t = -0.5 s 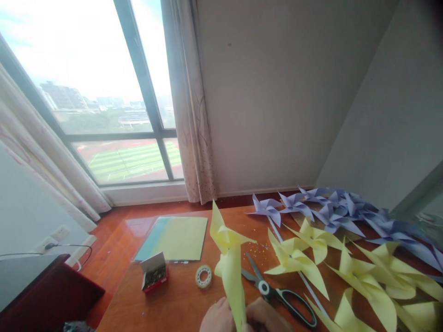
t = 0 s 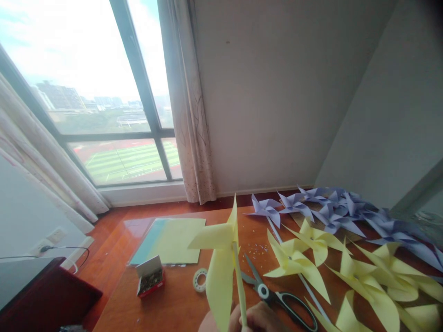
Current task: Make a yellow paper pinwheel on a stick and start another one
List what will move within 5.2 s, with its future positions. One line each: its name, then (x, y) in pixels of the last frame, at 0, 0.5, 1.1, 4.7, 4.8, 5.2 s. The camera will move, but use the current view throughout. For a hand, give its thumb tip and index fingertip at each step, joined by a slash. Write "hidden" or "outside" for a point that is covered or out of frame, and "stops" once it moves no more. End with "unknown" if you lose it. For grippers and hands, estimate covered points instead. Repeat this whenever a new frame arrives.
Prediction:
yellow paper pinwheel on a stick: hidden (224, 252) (217, 259) (226, 256) (229, 254) (236, 251)

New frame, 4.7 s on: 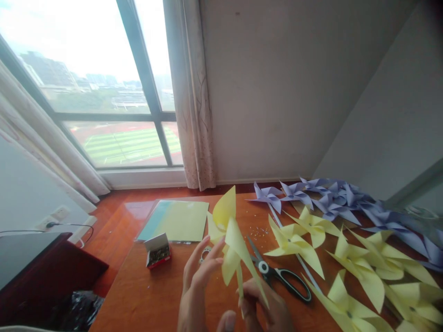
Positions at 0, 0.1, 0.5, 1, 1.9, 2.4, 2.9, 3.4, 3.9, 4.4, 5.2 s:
yellow paper pinwheel on a stick: (230, 235) (233, 234) (240, 231) (240, 237) (229, 223) (222, 226) (216, 227) (233, 224) (239, 217) (264, 216) (340, 175)
left hand: (227, 304)/(221, 264) (222, 291)/(219, 261) (212, 267)/(210, 248) (219, 267)/(212, 248) (246, 272)/(240, 261) (245, 271)/(235, 261) (247, 270)/(234, 262) (250, 280)/(240, 253) (245, 282)/(242, 254) (264, 319)/(280, 294) (271, 325)/(284, 298)
right hand: (245, 296)/(241, 305) (244, 296)/(241, 304) (246, 295)/(239, 303) (252, 290)/(251, 295) (250, 280)/(242, 283) (244, 281)/(240, 277) (243, 280)/(242, 279) (248, 279)/(244, 280) (253, 277)/(249, 273) (292, 276)/(283, 271) (361, 202)/(363, 205)

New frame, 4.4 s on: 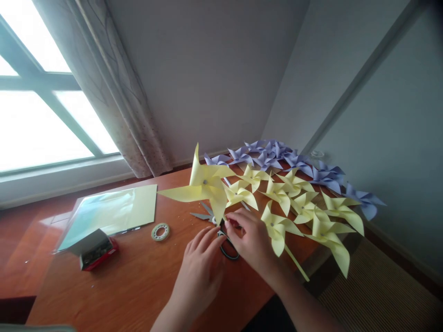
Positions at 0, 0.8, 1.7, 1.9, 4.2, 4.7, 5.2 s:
yellow paper pinwheel on a stick: (204, 183) (267, 137) (268, 147) stops
left hand: (215, 259)/(225, 237) (222, 260)/(229, 238) (220, 261)/(231, 238) (221, 260)/(231, 238) (217, 264)/(229, 250) stops
right hand: (230, 221)/(224, 219) (280, 155)/(282, 156) (277, 162)/(280, 160) (276, 160)/(280, 159) (282, 159)/(283, 159) (275, 155)/(277, 152) (274, 156)/(276, 153)

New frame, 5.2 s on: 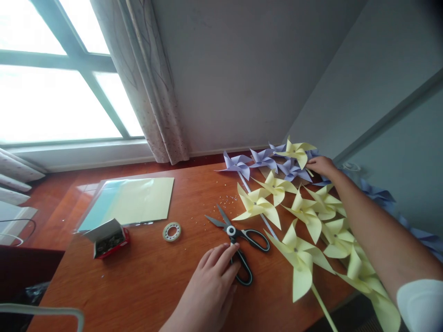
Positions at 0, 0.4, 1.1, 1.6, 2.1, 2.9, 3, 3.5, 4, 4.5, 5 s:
yellow paper pinwheel on a stick: (296, 151) (282, 141) (206, 173) (208, 169) (213, 166) stops
left hand: (226, 283)/(244, 267) (229, 286)/(245, 269) (233, 292)/(243, 273) (233, 292)/(243, 275) (235, 291)/(244, 271) (236, 291)/(243, 268) (234, 298)/(241, 271) (183, 282)/(193, 267) (129, 257)/(128, 251) (163, 227)/(163, 221) (161, 221)/(158, 226)
right hand: (305, 164)/(307, 161) (287, 164)/(285, 165) (210, 190)/(216, 193) (210, 185)/(217, 186) (213, 184)/(220, 184) (235, 256)/(230, 247) (240, 271)/(231, 256) (235, 271)/(229, 256) (236, 271)/(229, 259) stops

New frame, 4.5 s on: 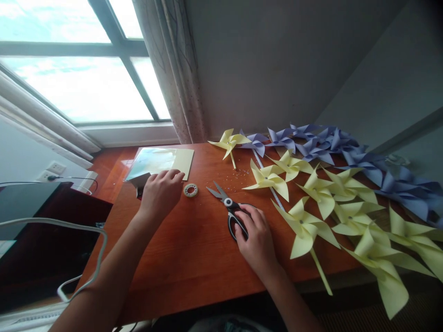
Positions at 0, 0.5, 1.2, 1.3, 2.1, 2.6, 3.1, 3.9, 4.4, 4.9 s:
yellow square paper sheet: (174, 161) (175, 161) (178, 160) (179, 161) (183, 151) (196, 170) (198, 240) (200, 238) (201, 238) (194, 242)
left hand: (182, 182)/(183, 179) (181, 178)/(179, 183) (178, 176)/(176, 180) (177, 174)/(175, 178) (167, 159)/(166, 159) (172, 196)/(174, 190) (193, 278)/(202, 277) (205, 273)/(211, 273) (204, 275)/(210, 274) (195, 278)/(202, 275)
right hand: (240, 223)/(234, 214) (240, 224)/(234, 216) (240, 224)/(234, 216) (240, 224)/(234, 216) (240, 224)/(235, 215) (240, 221)/(235, 212) (242, 218)/(237, 208) (214, 272)/(206, 272) (215, 278)/(208, 277) (220, 274)/(210, 271)

